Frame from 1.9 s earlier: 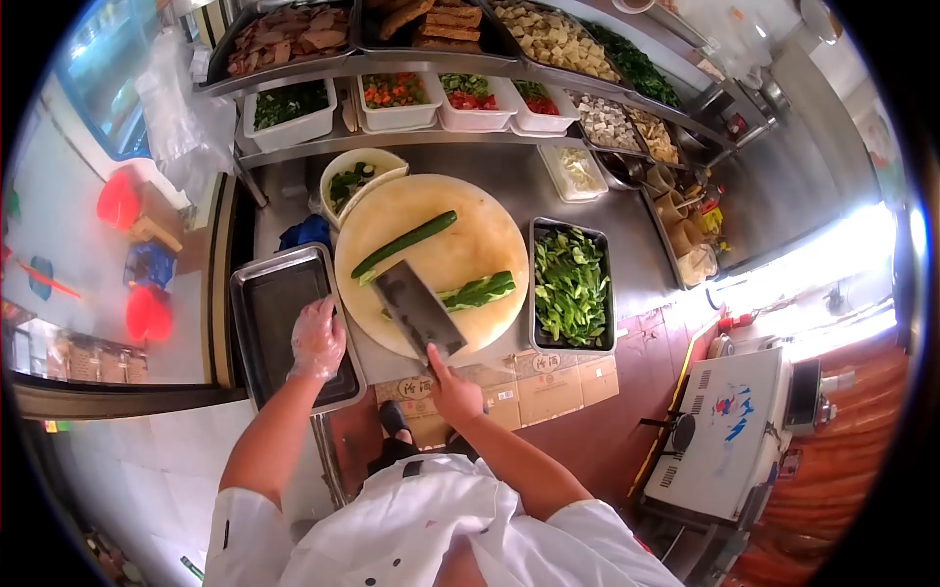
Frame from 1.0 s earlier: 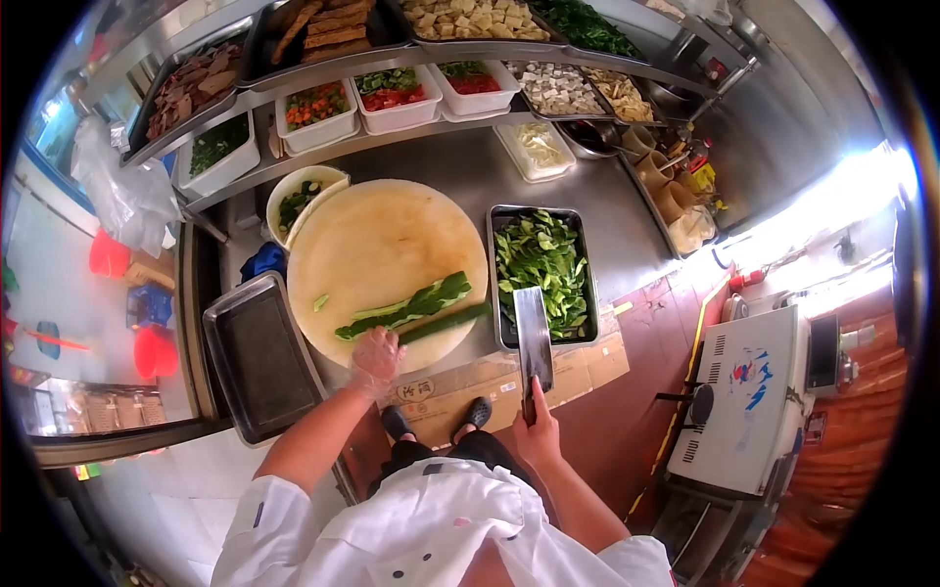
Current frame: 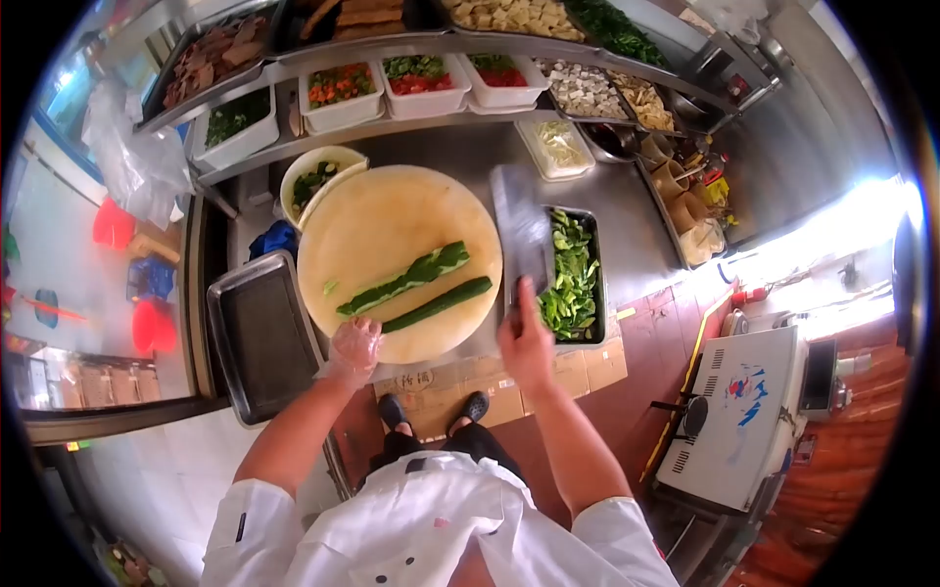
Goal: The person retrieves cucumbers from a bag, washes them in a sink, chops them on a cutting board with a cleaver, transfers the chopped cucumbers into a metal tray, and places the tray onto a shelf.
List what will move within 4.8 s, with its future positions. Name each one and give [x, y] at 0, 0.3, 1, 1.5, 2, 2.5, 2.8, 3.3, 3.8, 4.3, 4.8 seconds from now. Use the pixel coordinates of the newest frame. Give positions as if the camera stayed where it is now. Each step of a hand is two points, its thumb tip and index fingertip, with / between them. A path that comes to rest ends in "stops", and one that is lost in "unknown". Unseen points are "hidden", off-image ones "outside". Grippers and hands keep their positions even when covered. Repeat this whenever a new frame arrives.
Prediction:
cleaver with wooden handle: [521, 235] [476, 298] [421, 312] [382, 324] [398, 301] [516, 264] [503, 257] [496, 246] [491, 249] [471, 252] [449, 258]
smashed green cucumber: [405, 279] [405, 279] [405, 279] [405, 279] [405, 279] [405, 279] [453, 243] [409, 273] [396, 283] stops
left hand: [380, 338]/[376, 329] [374, 340]/[372, 332] [365, 339]/[356, 326] [328, 379]/[320, 364] [328, 332]/[321, 316] [361, 269]/[354, 264] [497, 222]/[483, 207] [467, 292]/[439, 239] [463, 296]/[446, 249] [459, 292]/[447, 261] [447, 290]/[438, 265]
right hand: [507, 330]/[525, 286] [476, 361]/[485, 322] [429, 380]/[430, 341] [408, 386]/[397, 349] [427, 378]/[426, 336] [542, 307]/[543, 302] [534, 295]/[539, 290] [532, 273]/[541, 275] [537, 269]/[547, 269] [521, 277]/[529, 275] [498, 283]/[507, 282]

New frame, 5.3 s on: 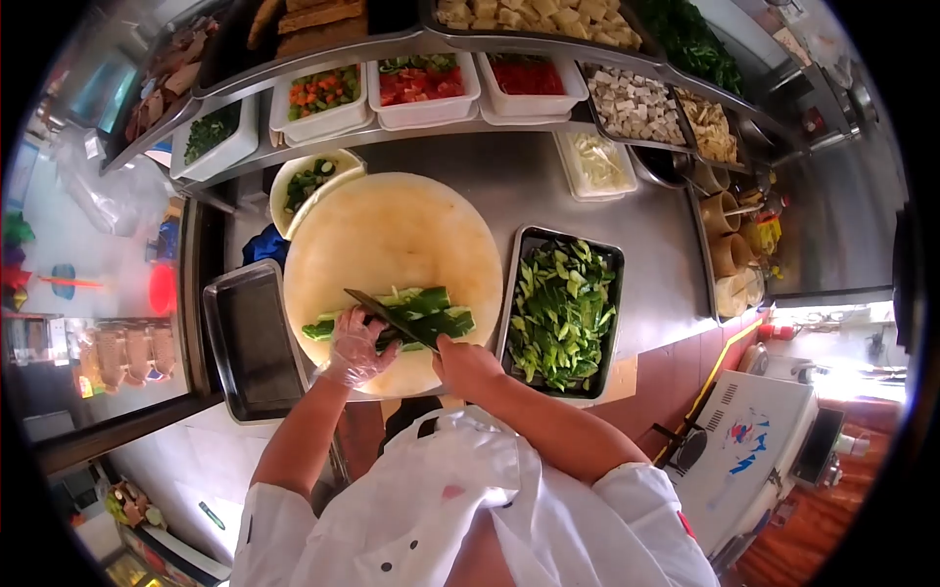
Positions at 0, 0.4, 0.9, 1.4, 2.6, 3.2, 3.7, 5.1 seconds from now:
cleaver with wooden handle: [394, 320] [368, 328] [343, 335] [329, 335] [460, 317] [460, 313] [417, 292] [641, 338]
left hand: [393, 345]/[385, 321] [361, 343]/[354, 319] [339, 351]/[332, 328] [313, 356]/[309, 339] [436, 348]/[416, 279] [457, 335]/[443, 292] [434, 314]/[427, 285] [452, 330]/[456, 304]
right hand: [437, 360]/[450, 354] [412, 372]/[425, 364] [383, 376]/[396, 370] [369, 379]/[383, 375] [469, 370]/[481, 374] [460, 362]/[461, 369] [422, 357]/[426, 362] [641, 386]/[643, 392]

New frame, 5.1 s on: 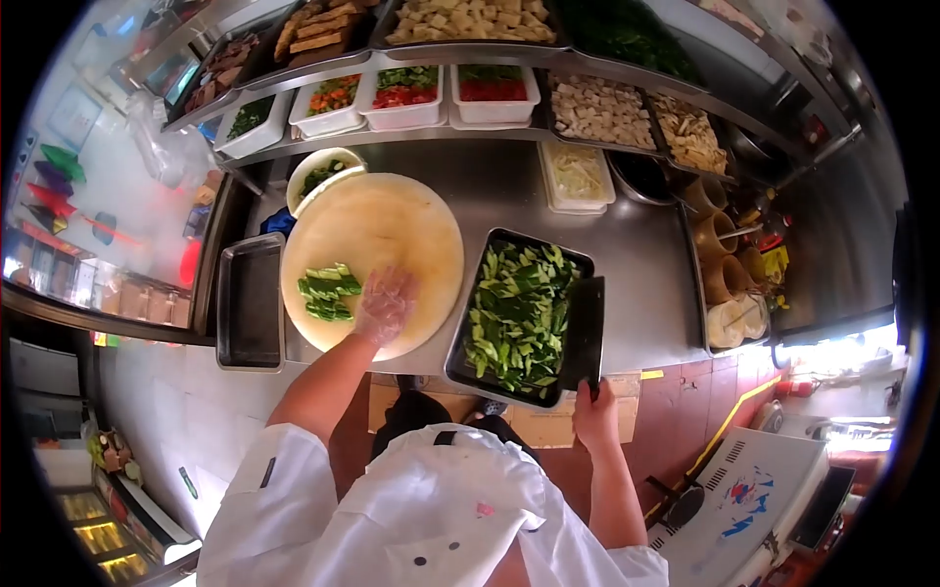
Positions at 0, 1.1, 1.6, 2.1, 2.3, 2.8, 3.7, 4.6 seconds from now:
cleaver with wooden handle: [586, 333] [465, 316] [390, 290] [339, 274] [328, 272] [407, 276] [580, 347] [300, 291]
chopped cucumber pieces: [329, 292] [324, 292] [329, 290] [324, 279] [318, 274] [391, 278] hidden hidden
left hand: [406, 305]/[414, 282] [342, 324]/[330, 273] [347, 318]/[322, 263] [334, 296]/[321, 263] [329, 289]/[315, 263] [412, 303]/[398, 268] [424, 325]/[443, 308] [241, 339]/[240, 330]
right hand: [582, 385]/[586, 394] [466, 350]/[467, 360] [391, 329]/[396, 342] [338, 325]/[343, 332] [326, 323]/[330, 330] [401, 344]/[406, 349] [570, 400]/[577, 407] [308, 324]/[322, 329]

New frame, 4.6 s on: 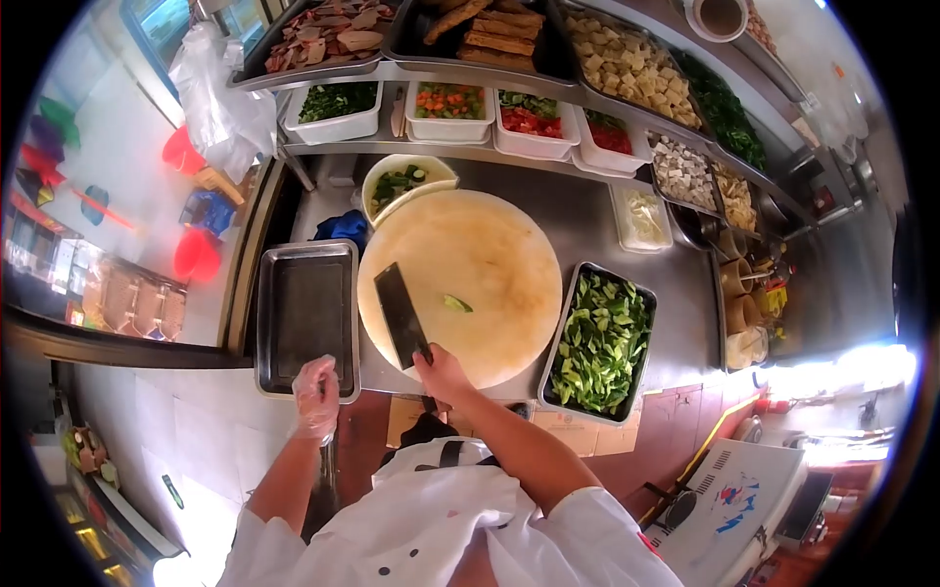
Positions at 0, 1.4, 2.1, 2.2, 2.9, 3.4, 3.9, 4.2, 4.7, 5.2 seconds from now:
cleaver with wooden handle: [401, 316] [466, 308] [646, 354] [633, 357] [620, 358] [691, 397] [581, 335] [477, 309] [487, 300] [487, 300]
left hand: [329, 373]/[331, 363] [313, 389]/[315, 385] [382, 342]/[386, 339] [382, 343]/[386, 339] [605, 380]/[626, 332] [646, 359]/[646, 341] [480, 387]/[478, 376] [427, 406]/[425, 397] [579, 358]/[574, 342] [544, 386]/[533, 377]
right hand: [415, 354]/[426, 359] [475, 349]/[484, 354] [634, 396]/[635, 404] [619, 398]/[624, 405] [612, 405]/[615, 417] [677, 437]/[675, 446] [597, 383]/[599, 359] [519, 337]/[510, 319] [588, 430]/[592, 416] [564, 536]/[564, 534]

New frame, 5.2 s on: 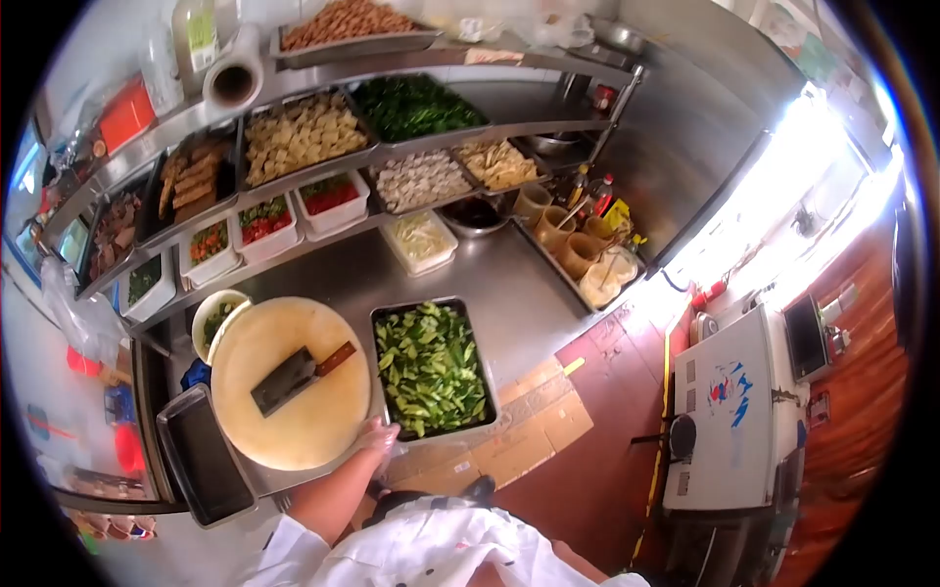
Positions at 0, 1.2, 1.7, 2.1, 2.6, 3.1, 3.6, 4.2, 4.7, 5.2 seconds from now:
metal tray of chopped cucumber: [430, 370] [565, 227] [573, 168] [583, 167] [559, 129] [559, 104] [559, 104] [559, 104] hidden hidden
thin metal skewer: hidden hidden hidden [575, 137] [670, 220] [677, 195] [612, 307] outside outside hidden
left hand: [396, 429]/[387, 426] [559, 260]/[554, 250] [565, 207]/[553, 200] [598, 238]/[586, 223] [552, 141]/[546, 142] [586, 194]/[583, 199] [523, 513]/[515, 511] outside unknown
right hand: [538, 542]/[540, 540] [634, 301]/[628, 310] [604, 151]/[597, 168] [583, 142]/[580, 148] [678, 233]/[669, 237] [703, 253]/[693, 255] [639, 333]/[630, 346] [479, 581]/[476, 583] outside outside

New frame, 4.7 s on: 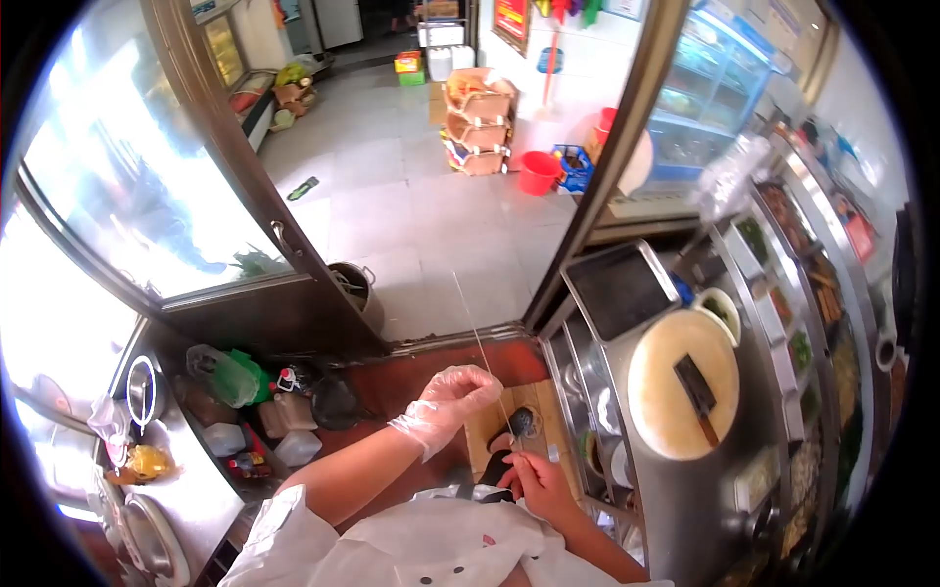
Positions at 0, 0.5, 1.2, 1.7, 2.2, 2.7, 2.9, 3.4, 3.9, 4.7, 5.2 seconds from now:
thin metal skewer: [486, 367] [496, 205] [416, 73] [396, 35] [385, 16] [381, 6] outside [384, 7] [389, 13] outside outside
left hand: [493, 392]/[492, 394] [490, 177]/[489, 176] [409, 63]/[408, 63] [399, 32]/[398, 32] [377, 18]/[376, 19] [385, 10]/[385, 10] [360, 36]/[359, 39] [340, 61]/[338, 63] [348, 23]/[349, 25] [356, 25]/[354, 27] [373, 21]/[371, 22]
right hand: [516, 461]/[504, 463] [535, 281]/[523, 289] [451, 106]/[444, 115] [447, 40]/[446, 39] [408, 13]/[407, 12] [390, 5]/[389, 1] outside [399, 23]/[398, 24] [386, 16]/[386, 17] outside outside

